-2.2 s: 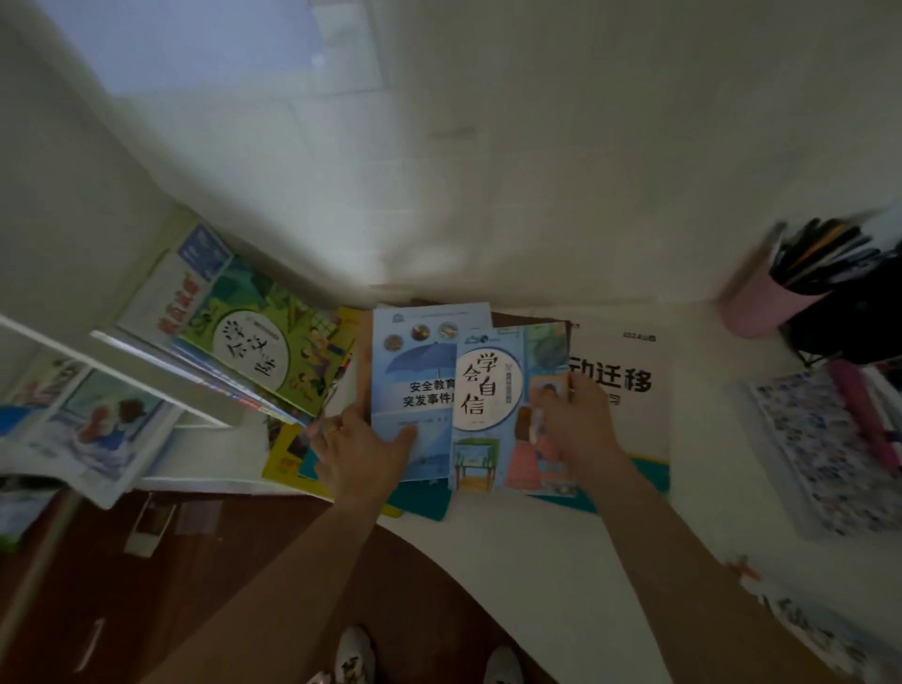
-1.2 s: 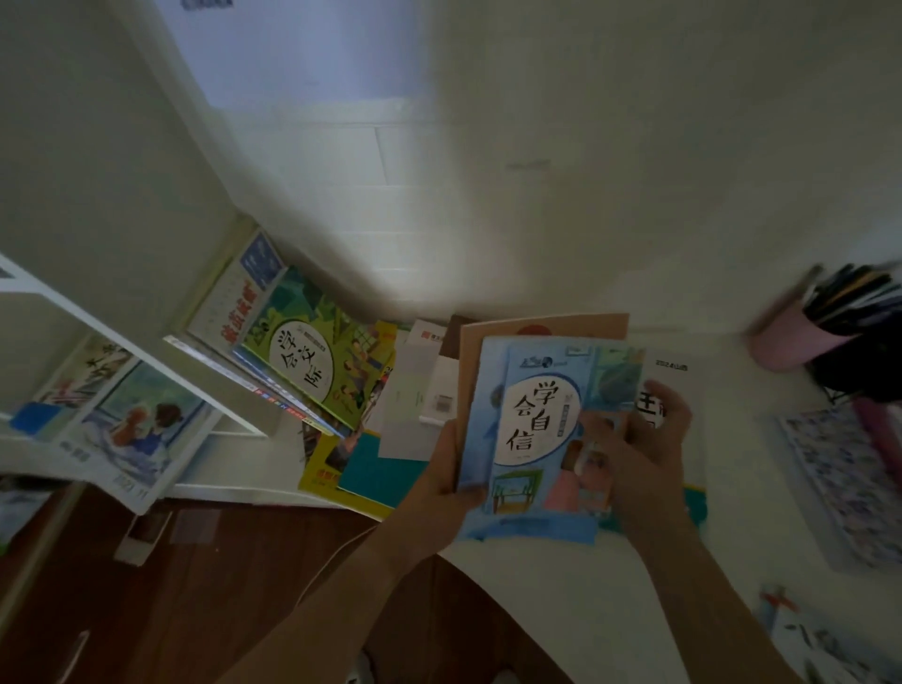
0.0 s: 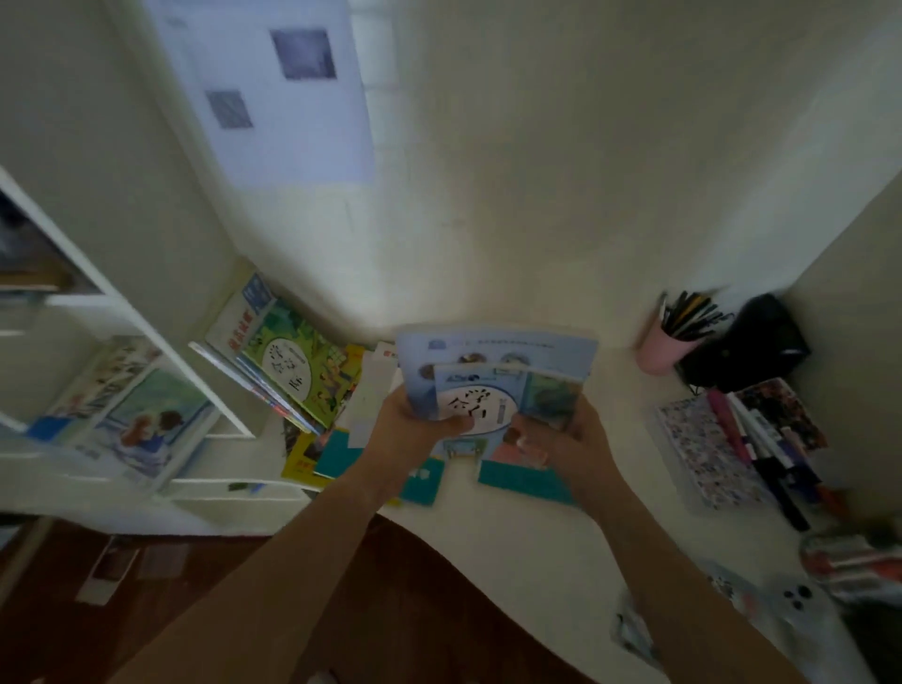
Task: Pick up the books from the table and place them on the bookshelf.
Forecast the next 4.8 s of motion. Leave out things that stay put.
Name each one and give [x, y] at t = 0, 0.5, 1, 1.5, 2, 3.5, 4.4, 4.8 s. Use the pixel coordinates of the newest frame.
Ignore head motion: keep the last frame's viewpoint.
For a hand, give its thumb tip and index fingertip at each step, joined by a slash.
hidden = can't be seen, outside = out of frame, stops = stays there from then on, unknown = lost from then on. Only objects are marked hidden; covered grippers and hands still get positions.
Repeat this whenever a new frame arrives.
small blue illustrated children's book: [500, 412] hidden hidden hidden outside hidden hidden hidden
blue book with umbrella cover: [493, 355] hidden hidden hidden hidden outside hidden hidden
left hand: [469, 429]/[459, 393] outside unknown

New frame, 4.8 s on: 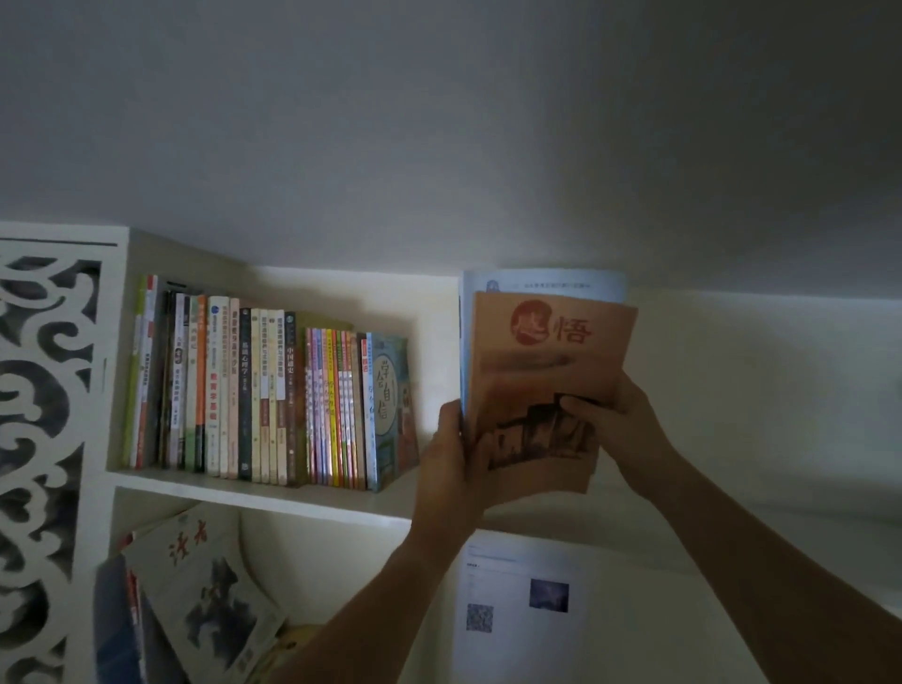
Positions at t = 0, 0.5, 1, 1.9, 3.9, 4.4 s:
blue book with umbrella cover: [543, 286] [472, 372] [487, 374] [75, 364] [5, 353] [24, 344]
brown book with village picture: [543, 395] [530, 403] [527, 398] [116, 409] [61, 371] [78, 366]
row of thick books: [233, 389] [233, 389] [233, 389] [233, 389] [249, 403] [255, 396]
left hand: [488, 436]/[481, 426] [503, 434]/[482, 423] [503, 446]/[473, 421] [89, 482]/[53, 465] [34, 432]/[7, 406] [56, 427]/[29, 413]
right hand: [562, 406]/[572, 368] [552, 428]/[555, 415] [545, 454]/[545, 451] [254, 426]/[300, 361] [180, 337]/[165, 294] [196, 343]/[170, 294]

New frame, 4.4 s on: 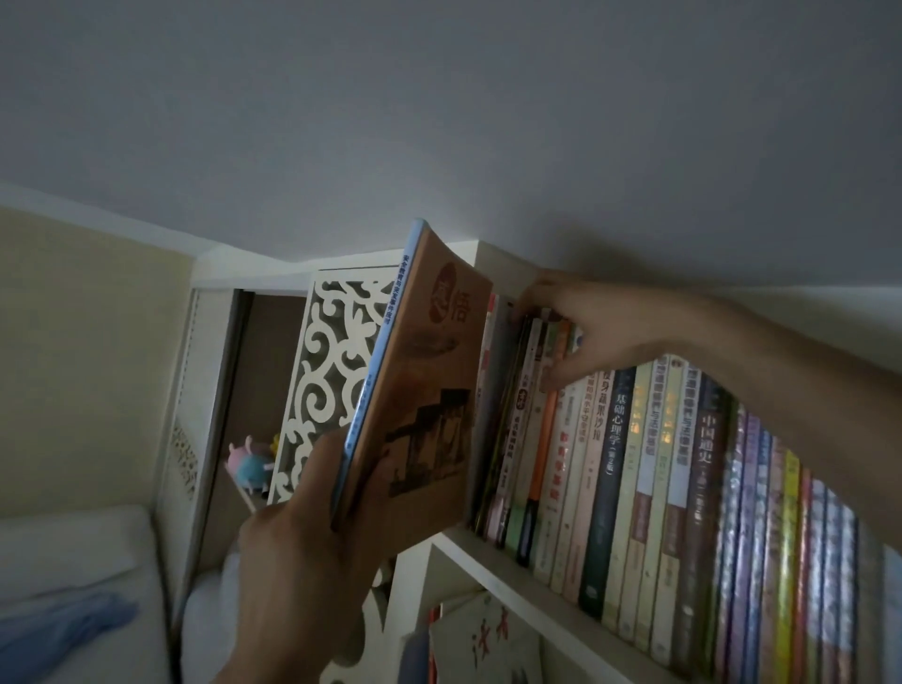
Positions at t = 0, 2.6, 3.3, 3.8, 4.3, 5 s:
blue book with umbrella cover: [378, 369] [396, 295] [495, 360] [528, 343] [490, 339] [483, 412]
brown book with village picture: [420, 402] [428, 374] [521, 376] [538, 349] [502, 342] [495, 416]
row of thick books: [599, 472] [643, 501] [657, 491] [653, 487] [608, 477] [614, 446]
left hand: [392, 479]/[371, 455] [426, 490]/[407, 447] [489, 450]/[472, 427] [552, 437]/[499, 366] [529, 457]/[490, 389] [800, 647]/[752, 480]
right hand: [536, 384]/[511, 318] [560, 398]/[524, 331] [586, 380]/[554, 266] [563, 368]/[529, 306] [519, 362]/[523, 316] outside

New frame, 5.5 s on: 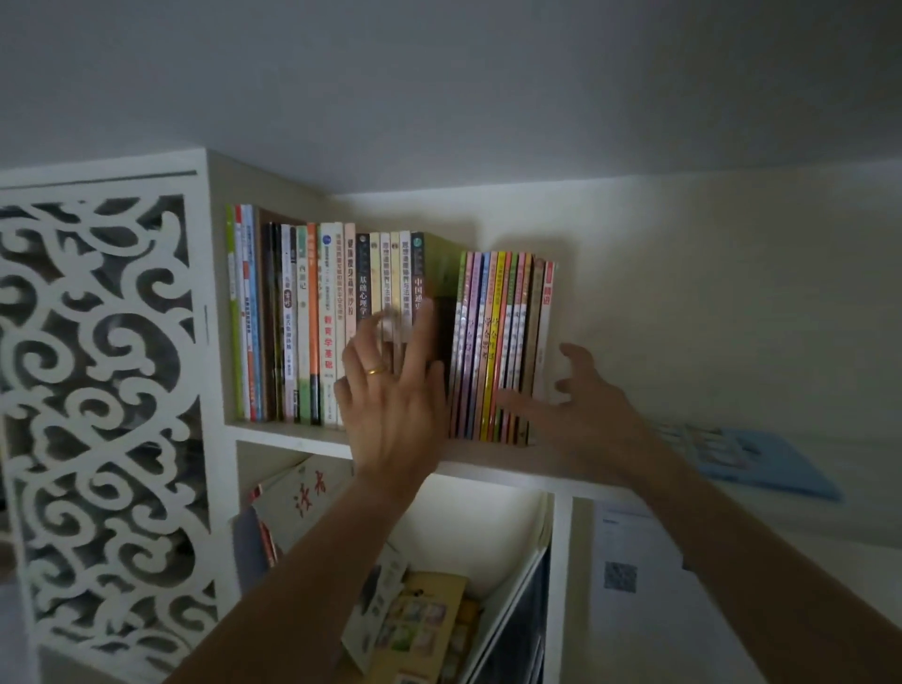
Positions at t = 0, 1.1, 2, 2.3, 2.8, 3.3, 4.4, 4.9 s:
small blue illustrated children's book: [747, 460] [747, 460] [677, 398] [591, 323] [536, 350] [537, 346] [536, 327] [573, 324]
bunch of thin colorful books: [496, 346] [488, 349] [489, 343] [489, 343] [485, 341] [486, 342] [483, 315] [476, 317]
left hand: [442, 361]/[417, 305] [451, 385]/[372, 339] [667, 472]/[635, 420] [574, 423]/[567, 418] [517, 437]/[514, 387] [517, 445]/[520, 387] [541, 372]/[540, 369] [528, 384]/[526, 349]
right hand: [494, 395]/[558, 343] [525, 426]/[595, 327] [698, 378]/[710, 310] [540, 379]/[549, 358] [532, 413]/[535, 351] [547, 431]/[546, 368] [542, 406]/[559, 350] [541, 397]/[547, 345]

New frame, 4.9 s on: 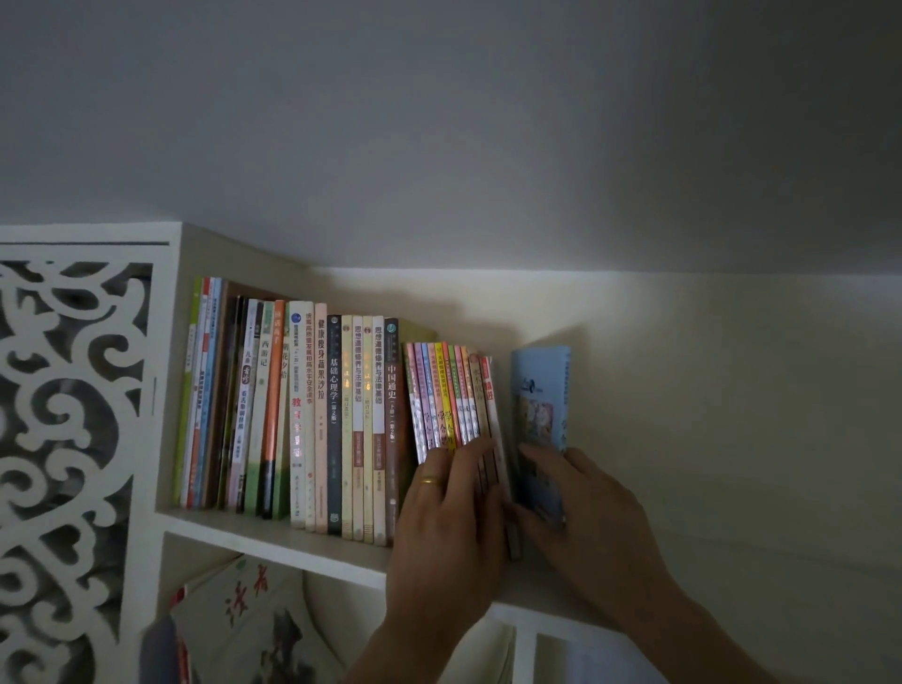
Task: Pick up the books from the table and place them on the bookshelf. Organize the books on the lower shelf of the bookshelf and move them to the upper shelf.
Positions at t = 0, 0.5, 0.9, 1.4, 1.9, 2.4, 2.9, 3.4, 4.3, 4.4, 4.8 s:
small blue illustrated children's book: [541, 423] [525, 425] [512, 427] [495, 429] [496, 462] [498, 494] stops
white book with red deer: [499, 437] [513, 435] [520, 454] [433, 516] [487, 433] [509, 428] [512, 448] [516, 492] stops
bunch of thin colorful books: [445, 402] [444, 403] [444, 410] [459, 471] stops
left hand: [492, 486]/[491, 447] [498, 485]/[488, 445] [462, 480]/[470, 446] [442, 494]/[426, 513] [486, 417]/[469, 427] [553, 484]/[517, 424] [473, 565]/[469, 536] outside outside outside outside
right hand: [505, 503]/[516, 441] [510, 454]/[517, 457] [526, 478]/[530, 468] [501, 493]/[489, 446] [544, 526]/[550, 448] [518, 540]/[525, 496] [534, 535]/[534, 494] outside outside outside outside

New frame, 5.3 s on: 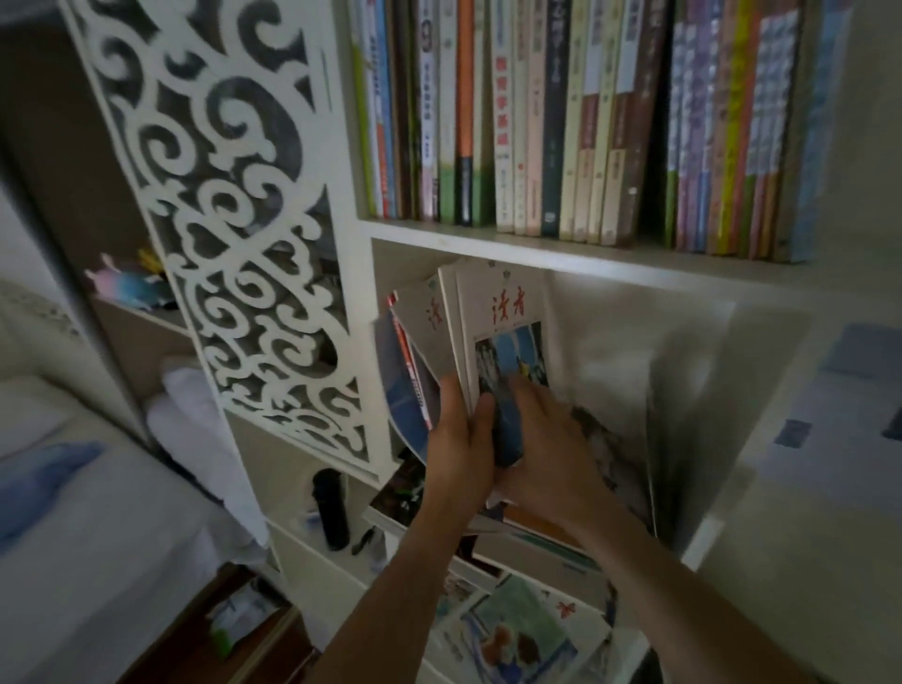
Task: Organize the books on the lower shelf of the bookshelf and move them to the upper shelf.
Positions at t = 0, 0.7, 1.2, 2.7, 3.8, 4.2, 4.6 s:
magazine with blue cover picture: [505, 360] [467, 339] [431, 383] outside outside outside outside
white magazine with ink painting: [430, 327] [436, 337] [319, 312] outside outside outside outside
magazine with red spine: [410, 360] [425, 333] [315, 327] outside outside outside outside
left hand: [482, 394]/[481, 388] [477, 367]/[436, 356] [405, 385]/[387, 361] outside outside outside outside
right hand: [475, 442]/[503, 369] [454, 434]/[459, 379] [486, 378]/[505, 352] outside outside outside outside

